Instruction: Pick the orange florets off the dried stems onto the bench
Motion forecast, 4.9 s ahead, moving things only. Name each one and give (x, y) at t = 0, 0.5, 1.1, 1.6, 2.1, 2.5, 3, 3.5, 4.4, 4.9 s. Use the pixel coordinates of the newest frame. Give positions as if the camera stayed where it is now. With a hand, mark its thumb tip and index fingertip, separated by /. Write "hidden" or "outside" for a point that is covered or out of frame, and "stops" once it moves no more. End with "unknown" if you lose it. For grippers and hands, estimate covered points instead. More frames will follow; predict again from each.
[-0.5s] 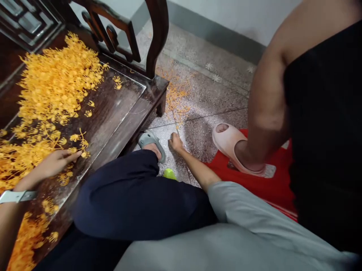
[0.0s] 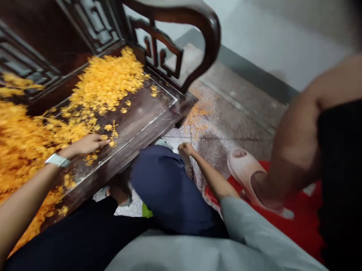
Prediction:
branched stem with orange florets: (105, 143) (101, 147) (92, 135) (69, 134) (72, 134) (78, 131) (85, 129) (85, 134) (73, 131) (75, 131)
small orange floret: hidden hidden hidden hidden (91, 112) (58, 241) hidden hidden hidden hidden
small orange floret: hidden hidden hidden hidden hidden hidden hidden hidden (85, 118) (78, 122)
left hand: (111, 142)/(98, 147) (111, 146)/(99, 149) (96, 134)/(97, 141) (77, 121)/(86, 127) (78, 123)/(83, 127) unknown
right hand: (177, 143)/(179, 143) (136, 114)/(134, 115) (80, 117)/(84, 106) (72, 113)/(79, 107) (93, 110)/(100, 117) (47, 254)/(76, 246) (61, 103)/(64, 99) (86, 103)/(110, 107) (75, 123)/(107, 122) (51, 132)/(92, 133)

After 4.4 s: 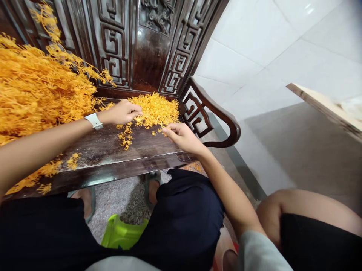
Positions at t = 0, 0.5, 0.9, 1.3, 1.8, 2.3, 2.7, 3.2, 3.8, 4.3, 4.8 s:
branched stem with orange florets: (129, 126) (121, 124) (119, 124) (122, 126) (133, 129) (109, 119) (116, 126) (131, 132) (118, 135) (128, 130) (138, 130)
small orange floret: (163, 132) (199, 147) (184, 147) hidden hidden hidden hidden hidden hidden hidden hidden
small orange floret: hidden hidden hidden hidden (154, 122) (174, 247) hidden hidden hidden hidden hidden
small orange floret: hidden hidden hidden hidden hidden hidden hidden (160, 120) (209, 202) hidden hidden
left hand: (139, 115)/(133, 119) (121, 110)/(116, 112) (118, 113)/(115, 115) (129, 115)/(124, 119) (143, 116)/(140, 119) (123, 103)/(121, 104) (136, 116)/(132, 117) (161, 115)/(151, 123) (135, 131)/(126, 134) (148, 111)/(141, 118) (152, 105)/(147, 110)
right hand: (159, 132)/(170, 141) (188, 144)/(185, 150) (173, 144)/(166, 146) (161, 120)/(157, 123) (150, 119)/(155, 126) (179, 248)/(185, 247) (173, 115)/(170, 113) (161, 116)/(161, 121) (221, 191)/(188, 166) (156, 126)/(152, 124) (151, 123)/(151, 127)

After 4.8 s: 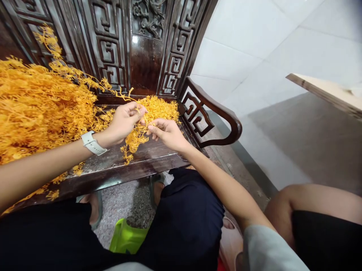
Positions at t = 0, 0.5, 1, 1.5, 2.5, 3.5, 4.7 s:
branched stem with orange florets: (136, 134) (125, 139) (117, 134) (128, 138) (114, 134) (105, 125) (147, 125)
left hand: (147, 109)/(143, 114) (133, 112)/(129, 108) (128, 108)/(127, 110) (145, 115)/(138, 124) (125, 102)/(122, 108) (111, 94)/(108, 99) (168, 115)/(156, 119)
right hand: (147, 127)/(149, 130) (149, 173)/(151, 184) (181, 102)/(177, 104) (139, 127)/(141, 131) (163, 111)/(156, 117) (170, 232)/(175, 230) (181, 105)/(185, 111)

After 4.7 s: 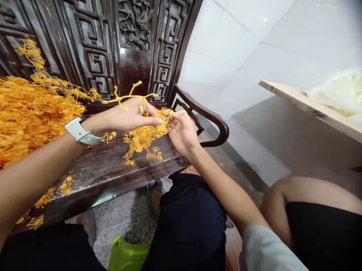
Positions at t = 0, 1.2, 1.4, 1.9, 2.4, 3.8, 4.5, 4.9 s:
branched stem with orange florets: (143, 134) (126, 135) (130, 137) (138, 141) (129, 148) (159, 150) (140, 169) (135, 173)
left hand: (162, 124)/(151, 128) (137, 116)/(127, 123) (146, 115)/(133, 123) (140, 125)/(123, 129) (113, 119)/(97, 122) (93, 120)/(88, 105) (165, 148)/(144, 153) (154, 154)/(139, 165)
right hand: (174, 113)/(178, 118) (151, 129)/(152, 126) (145, 134)/(146, 128) (158, 125)/(163, 131) (180, 154)/(181, 154) (179, 113)/(174, 116) (172, 125)/(177, 128) (178, 131)/(180, 134)

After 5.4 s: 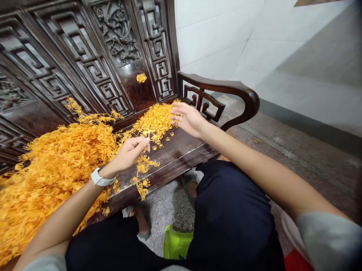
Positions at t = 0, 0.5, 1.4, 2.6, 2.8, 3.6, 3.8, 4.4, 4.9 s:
branched stem with orange florets: (144, 164) (150, 157) (150, 143) (149, 153) (143, 154) (150, 165) (151, 172) (153, 167) (154, 178)
left hand: (151, 141)/(148, 153) (163, 156)/(159, 147) (149, 144)/(143, 151) (145, 151)/(145, 154) (143, 149)/(141, 152) (143, 133)/(145, 142) (150, 134)/(153, 144) (159, 123)/(154, 136) (165, 154)/(166, 164)
right hand: (173, 110)/(174, 108) (154, 138)/(161, 143) (156, 121)/(162, 129) (181, 100)/(190, 109) (176, 137)/(182, 139) (155, 130)/(154, 129) (145, 134)/(149, 134) (156, 112)/(165, 114) (203, 157)/(205, 149)

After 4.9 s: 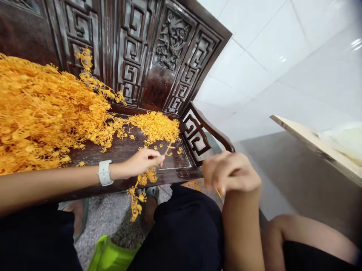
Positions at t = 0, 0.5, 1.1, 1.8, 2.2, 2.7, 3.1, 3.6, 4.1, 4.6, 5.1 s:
branched stem with orange florets: (144, 178) (148, 168) (148, 169) (155, 188) (148, 174) (157, 168) (154, 162) (165, 159) (143, 157) (145, 150) (154, 153)
small orange floret: hidden hidden (162, 160) (235, 119) (217, 213) hidden hidden hidden hidden hidden hidden
small orange floret: hidden hidden hidden hidden hidden hidden hidden (180, 142) (232, 143) (211, 116) hidden
left hand: (168, 161)/(160, 170) (158, 146)/(156, 151) (161, 151)/(158, 151) (183, 168)/(174, 174) (164, 147)/(157, 152) (160, 138)/(156, 142) (161, 125)/(155, 130) (170, 140)/(159, 147) (153, 143)/(143, 147) (150, 134)/(142, 138) (153, 136)/(148, 141)
right hand: (217, 181)/(215, 175) (173, 137)/(171, 139) (166, 160)/(170, 169) (226, 119)/(223, 128) (217, 192)/(213, 190) (180, 135)/(176, 133) (161, 154)/(162, 152) (179, 134)/(178, 138) (225, 129)/(224, 137) (237, 129)/(216, 126) (173, 139)/(168, 143)

